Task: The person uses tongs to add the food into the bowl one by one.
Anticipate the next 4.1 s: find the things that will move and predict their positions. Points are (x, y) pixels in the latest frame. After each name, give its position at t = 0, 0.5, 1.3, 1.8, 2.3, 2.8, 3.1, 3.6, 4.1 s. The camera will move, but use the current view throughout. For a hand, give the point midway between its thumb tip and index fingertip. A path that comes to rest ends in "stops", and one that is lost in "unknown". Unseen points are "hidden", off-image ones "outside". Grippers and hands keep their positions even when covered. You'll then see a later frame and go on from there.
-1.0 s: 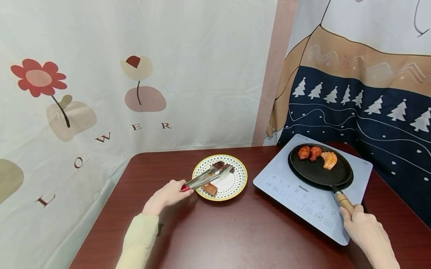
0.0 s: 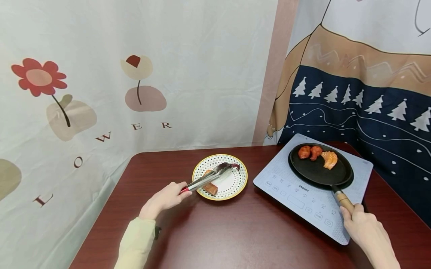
metal tongs with red handle: (202, 181) (213, 177) (248, 170) (267, 168) (274, 167) (273, 165) (271, 165) (254, 170) (223, 177)
dark red octopus tentacle: (233, 166) (240, 165) (283, 160) (302, 162) (306, 163) stops
left hand: (182, 195) (192, 192) (224, 183) (243, 179) (251, 176) (253, 174) (249, 176) (231, 183) (203, 191)

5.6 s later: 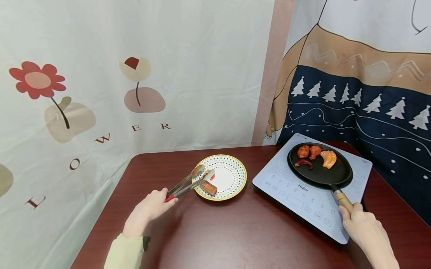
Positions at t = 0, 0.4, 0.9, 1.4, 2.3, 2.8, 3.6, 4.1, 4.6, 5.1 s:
metal tongs with red handle: (185, 186) (183, 184) (188, 180) (188, 181) (190, 180) (197, 178) (233, 173) (262, 173) (283, 173) (293, 178)
shrimp with red tail: (209, 175) (209, 175) (212, 173) (214, 172) (215, 162) (223, 159) (262, 156) (293, 159) (316, 160) (324, 170)
left hand: (165, 202) (163, 199) (170, 194) (169, 196) (169, 196) (175, 195) (211, 187) (237, 185) (258, 184) (268, 188)

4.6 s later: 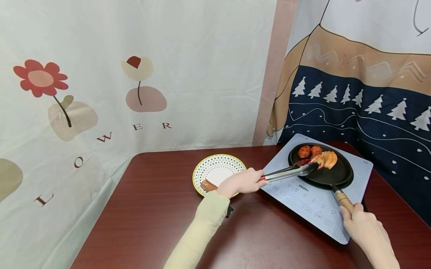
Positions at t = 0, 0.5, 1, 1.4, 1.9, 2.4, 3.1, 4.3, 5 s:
metal tongs with red handle: (284, 173) (293, 178) (288, 170) (289, 172) (294, 173) (300, 173) (280, 179) (213, 183) (188, 181)
shrimp with red tail: (317, 161) (325, 170) (320, 171) (320, 171) (324, 172) stops
left hand: (259, 184) (269, 187) (264, 183) (264, 184) (271, 184) (277, 185) (253, 191) (189, 193) (163, 188)

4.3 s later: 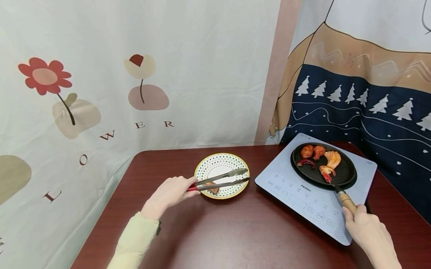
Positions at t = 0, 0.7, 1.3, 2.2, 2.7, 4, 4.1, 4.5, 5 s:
metal tongs with red handle: (214, 182) (190, 180) (180, 182) (180, 176) (184, 177) (191, 180) (193, 179) (205, 175) (231, 166)
brown pork rib piece: (212, 187) (212, 187) (212, 187) (212, 187) (215, 176) (221, 173) (224, 172) (237, 168) (263, 163)
left hand: (190, 192) (165, 186) (156, 188) (158, 182) (162, 186) (166, 191) (169, 190) (181, 186) (205, 175)

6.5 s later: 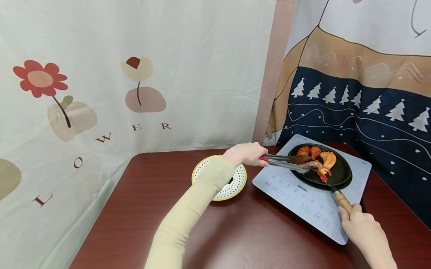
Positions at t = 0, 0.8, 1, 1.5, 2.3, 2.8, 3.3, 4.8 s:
metal tongs with red handle: (283, 161) (288, 163) (288, 163) (294, 164) (293, 163) (293, 159) (304, 169) (227, 169)
left hand: (260, 164) (267, 162) (268, 162) (274, 164) (269, 163) (270, 162) (279, 171) (212, 184)

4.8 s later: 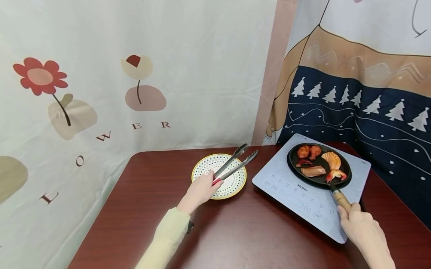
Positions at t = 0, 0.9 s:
metal tongs with red handle: (228, 168) (205, 180)
left hand: (212, 183) (186, 198)

